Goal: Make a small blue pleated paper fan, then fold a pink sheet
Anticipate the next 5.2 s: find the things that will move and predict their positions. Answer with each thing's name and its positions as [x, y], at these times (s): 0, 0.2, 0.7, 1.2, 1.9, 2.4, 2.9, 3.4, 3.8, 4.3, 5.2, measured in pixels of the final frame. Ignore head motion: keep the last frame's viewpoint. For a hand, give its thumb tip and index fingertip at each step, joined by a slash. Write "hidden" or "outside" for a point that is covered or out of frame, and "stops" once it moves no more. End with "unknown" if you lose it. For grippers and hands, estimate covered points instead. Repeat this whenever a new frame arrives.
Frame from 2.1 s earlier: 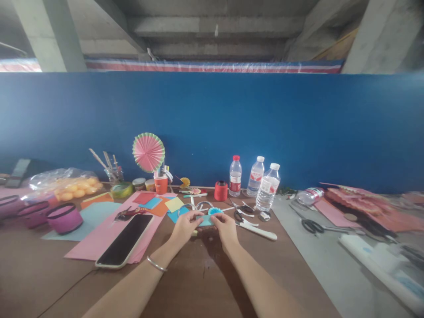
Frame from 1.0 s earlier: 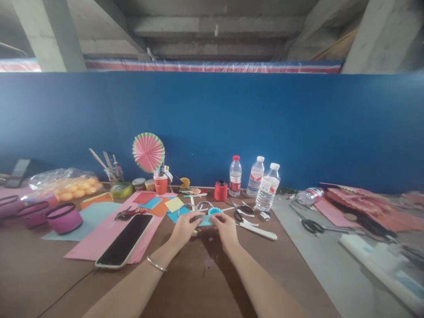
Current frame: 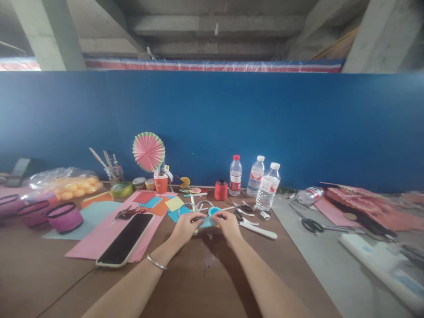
light blue paper piece: [207, 223] [210, 229] [212, 227] [212, 238] [212, 244] [212, 240] [214, 241] [218, 253] [213, 253] [214, 248] [227, 226]
left hand: [203, 220]/[206, 217] [205, 228]/[211, 222] [206, 223]/[208, 225] [206, 240]/[208, 246] [205, 251]/[211, 246] [198, 250]/[208, 243] [206, 247]/[210, 239] [207, 254]/[216, 250] [209, 255]/[216, 249] [208, 246]/[207, 251] [224, 223]/[222, 229]
right hand: [213, 217]/[212, 218] [215, 227]/[215, 226] [218, 224]/[217, 225] [221, 240]/[217, 245] [218, 247]/[210, 241] [223, 239]/[226, 246] [219, 244]/[216, 239] [218, 247]/[220, 246] [223, 249]/[222, 251] [219, 244]/[216, 246] [230, 222]/[229, 223]

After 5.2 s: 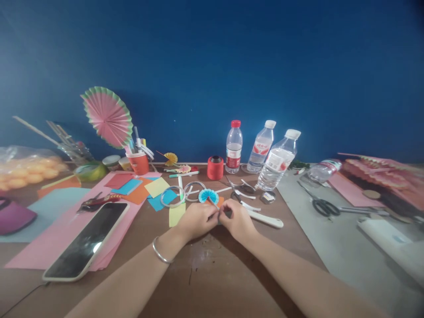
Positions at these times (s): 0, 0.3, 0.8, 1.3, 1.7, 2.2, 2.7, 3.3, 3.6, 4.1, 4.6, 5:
light blue paper piece: [219, 216] [214, 210] [211, 209] [209, 208] [210, 210] [212, 206] [208, 210] [208, 210] [208, 201] [207, 199] [209, 204] [207, 209]
left hand: [215, 213]/[213, 221] [205, 206]/[204, 215] [207, 204]/[207, 212] [208, 201]/[210, 207] [208, 202]/[207, 209] [206, 200]/[205, 208] [205, 205]/[208, 207] [199, 204]/[202, 205] [197, 197]/[199, 196] [205, 199]/[207, 193] [205, 202]/[210, 200] [205, 202]/[210, 199]
right hand: [223, 211]/[221, 213] [226, 205]/[223, 206] [215, 203]/[213, 206] [213, 202]/[213, 206] [217, 204]/[217, 206] [221, 198]/[218, 200] [210, 206]/[210, 211] [213, 205]/[214, 210] [217, 198]/[216, 203] [211, 200]/[211, 200] [215, 205]/[211, 195] [209, 203]/[207, 198]

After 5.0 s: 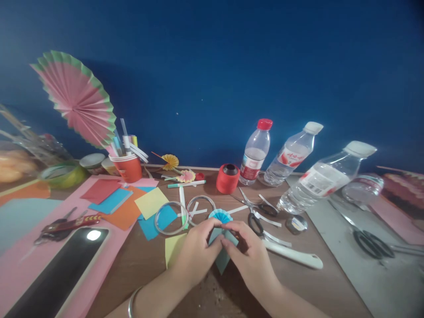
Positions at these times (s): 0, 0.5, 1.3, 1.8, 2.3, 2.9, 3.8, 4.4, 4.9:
light blue paper piece: [223, 248] [222, 260] [221, 261] [224, 254] [223, 242] [223, 248] [222, 251] [221, 251] [225, 243]
left hand: [220, 237]/[227, 232] [221, 233]/[224, 240] [221, 230]/[224, 241] [224, 229]/[225, 236] [219, 223]/[220, 229] [217, 221]/[214, 237] [216, 221]/[212, 237] [216, 220]/[212, 237] [209, 214]/[210, 229]
right hand: [226, 239]/[222, 229] [225, 234]/[222, 235] [227, 235]/[227, 239] [227, 234]/[226, 235] [227, 235]/[224, 232] [232, 232]/[224, 241] [232, 233]/[235, 250] [232, 234]/[237, 253] [228, 239]/[223, 245]

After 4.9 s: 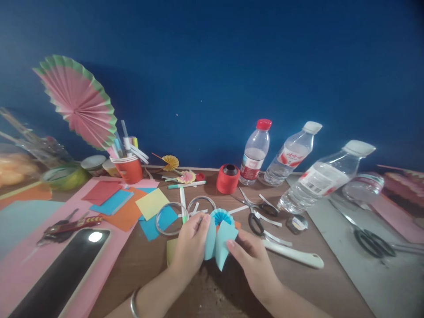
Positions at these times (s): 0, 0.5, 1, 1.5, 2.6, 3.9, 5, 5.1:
light blue paper piece: [226, 243] [225, 235] [234, 230] [230, 251] [225, 233] [221, 250] [214, 263] [214, 263]
light blue paper piece: [210, 238] [209, 235] [205, 232] [195, 200] [182, 194] stops
left hand: [209, 215]/[211, 229] [206, 212]/[207, 226] [201, 209]/[202, 224] [199, 209]/[189, 194] [218, 224]/[220, 225] [216, 239]/[222, 245] [200, 258]/[209, 261] [199, 259]/[208, 261]
right hand: [228, 239]/[224, 245] [227, 241]/[225, 248] [233, 232]/[225, 224] [231, 255]/[226, 257] [226, 240]/[225, 229] [232, 243]/[227, 246] [226, 254]/[219, 259] [227, 254]/[220, 258]

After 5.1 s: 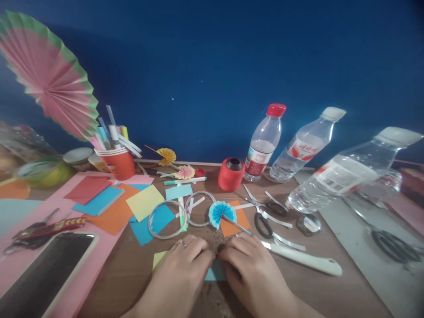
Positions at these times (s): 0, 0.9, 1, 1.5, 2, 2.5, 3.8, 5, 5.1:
light blue paper piece: [216, 271] [217, 268] [217, 268] [218, 268] [217, 266] [219, 267] [226, 262] [220, 261] [220, 262]
left hand: [199, 265]/[209, 268] [198, 265]/[208, 269] [200, 265]/[207, 270] [202, 266]/[206, 274] [203, 265]/[201, 271] [203, 274]/[209, 268] [210, 268]/[215, 260] [202, 266]/[215, 258] [203, 265]/[215, 259]
right hand: [230, 260]/[223, 266] [224, 256]/[216, 261] [223, 256]/[215, 261] [223, 258]/[215, 259] [224, 257]/[216, 260] [225, 262]/[219, 264] [242, 245]/[227, 247] [234, 252]/[230, 260] [235, 253]/[228, 259]

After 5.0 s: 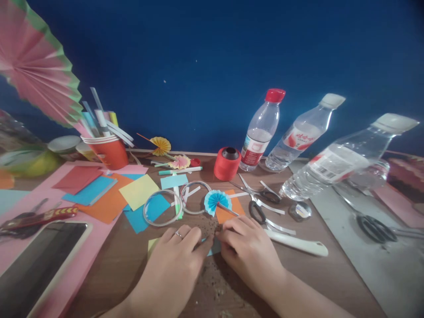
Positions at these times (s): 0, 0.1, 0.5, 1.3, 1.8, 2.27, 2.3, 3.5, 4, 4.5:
light blue paper piece: [215, 246] [215, 247] [217, 245] [212, 247] [211, 246] [212, 246] [212, 246] [209, 243] stops
left hand: [197, 251]/[210, 243] [197, 251]/[209, 245] [198, 250]/[210, 242] [200, 241]/[208, 241] [194, 242]/[201, 245] [196, 252]/[199, 258] [196, 252]/[199, 259] [189, 247]/[195, 255] [187, 248]/[193, 252] [188, 257]/[199, 252]
right hand: [227, 238]/[223, 245] [228, 239]/[222, 244] [229, 239]/[232, 247] [224, 236]/[222, 243] [228, 237]/[225, 243] [228, 245]/[225, 251] [228, 245]/[225, 251] [220, 241]/[214, 246] [219, 242]/[209, 244] [218, 240]/[211, 243]

